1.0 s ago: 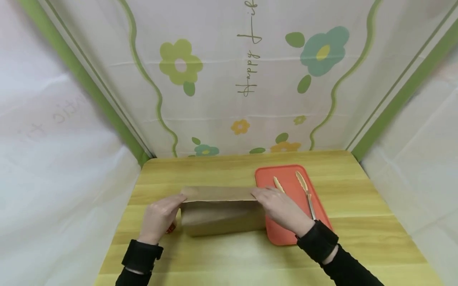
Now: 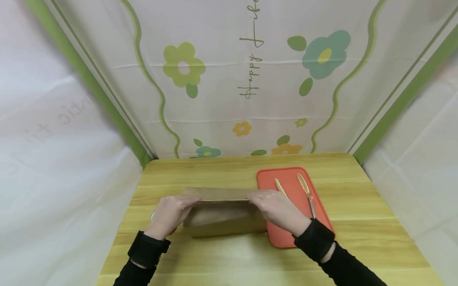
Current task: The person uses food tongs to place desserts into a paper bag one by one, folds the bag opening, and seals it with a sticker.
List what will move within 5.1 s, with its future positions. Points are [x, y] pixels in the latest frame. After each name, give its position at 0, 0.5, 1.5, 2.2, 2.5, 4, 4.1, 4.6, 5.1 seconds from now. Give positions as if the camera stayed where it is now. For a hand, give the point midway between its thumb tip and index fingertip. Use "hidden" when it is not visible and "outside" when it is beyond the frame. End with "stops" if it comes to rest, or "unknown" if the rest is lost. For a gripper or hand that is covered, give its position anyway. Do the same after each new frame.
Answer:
roll of red stickers: [153, 217] [153, 217] [153, 217] [153, 217] [163, 218] [157, 204] [154, 200] [163, 194] hidden
left hand: [198, 204] [195, 201] [185, 201] [165, 197] [160, 210] [151, 217] [147, 213] [145, 201] [174, 197]
right hand: [251, 201] [250, 201] [258, 200] [255, 195] [256, 192] [264, 189] [264, 190] [263, 190] [258, 189]

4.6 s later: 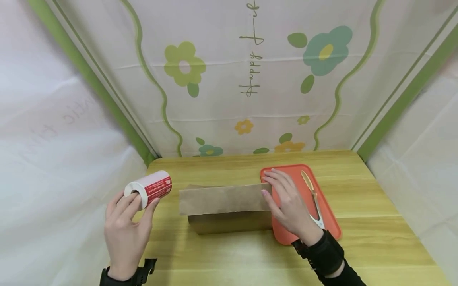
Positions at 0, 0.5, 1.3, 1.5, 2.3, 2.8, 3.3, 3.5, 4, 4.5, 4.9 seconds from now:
roll of red stickers: [149, 189] [175, 182] [214, 185] [220, 186] [232, 188] [230, 190] [211, 189] [194, 187] [148, 189] [153, 206] [159, 207]
red sticker strip: hidden hidden [225, 183] [231, 187] [245, 187] [243, 191] [249, 178] [266, 174] [269, 183] [264, 193] [257, 185]
left hand: [148, 199] [175, 195] [216, 197] [222, 199] [233, 199] [236, 202] [214, 200] [196, 198] [151, 198] [154, 216] [160, 213]
right hand: [264, 187] [257, 187] [231, 196] [229, 199] [237, 198] [245, 192] [265, 178] [274, 175] [280, 177] [273, 186] [266, 185]

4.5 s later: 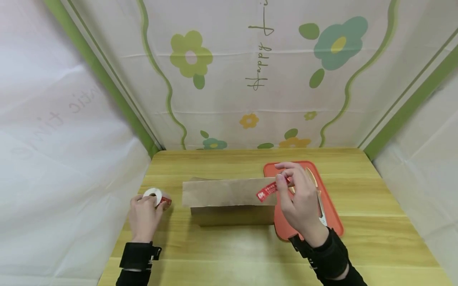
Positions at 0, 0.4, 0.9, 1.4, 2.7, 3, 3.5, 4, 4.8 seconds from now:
brown paper bag: [231, 201] [231, 201] [231, 201] [231, 201] [231, 201] [223, 198] stops
red sticker strip: [270, 189] [263, 180] [262, 185] [252, 187] [235, 207] [233, 205] [233, 201] [233, 197] [232, 196]
left hand: [158, 208] [164, 205] [164, 206] [166, 182] [234, 213] [232, 212] [232, 207] [231, 199] [231, 200]
right hand: [280, 182] [273, 181] [271, 185] [259, 186] [231, 186] [230, 188] [231, 184] [235, 187] [234, 186]

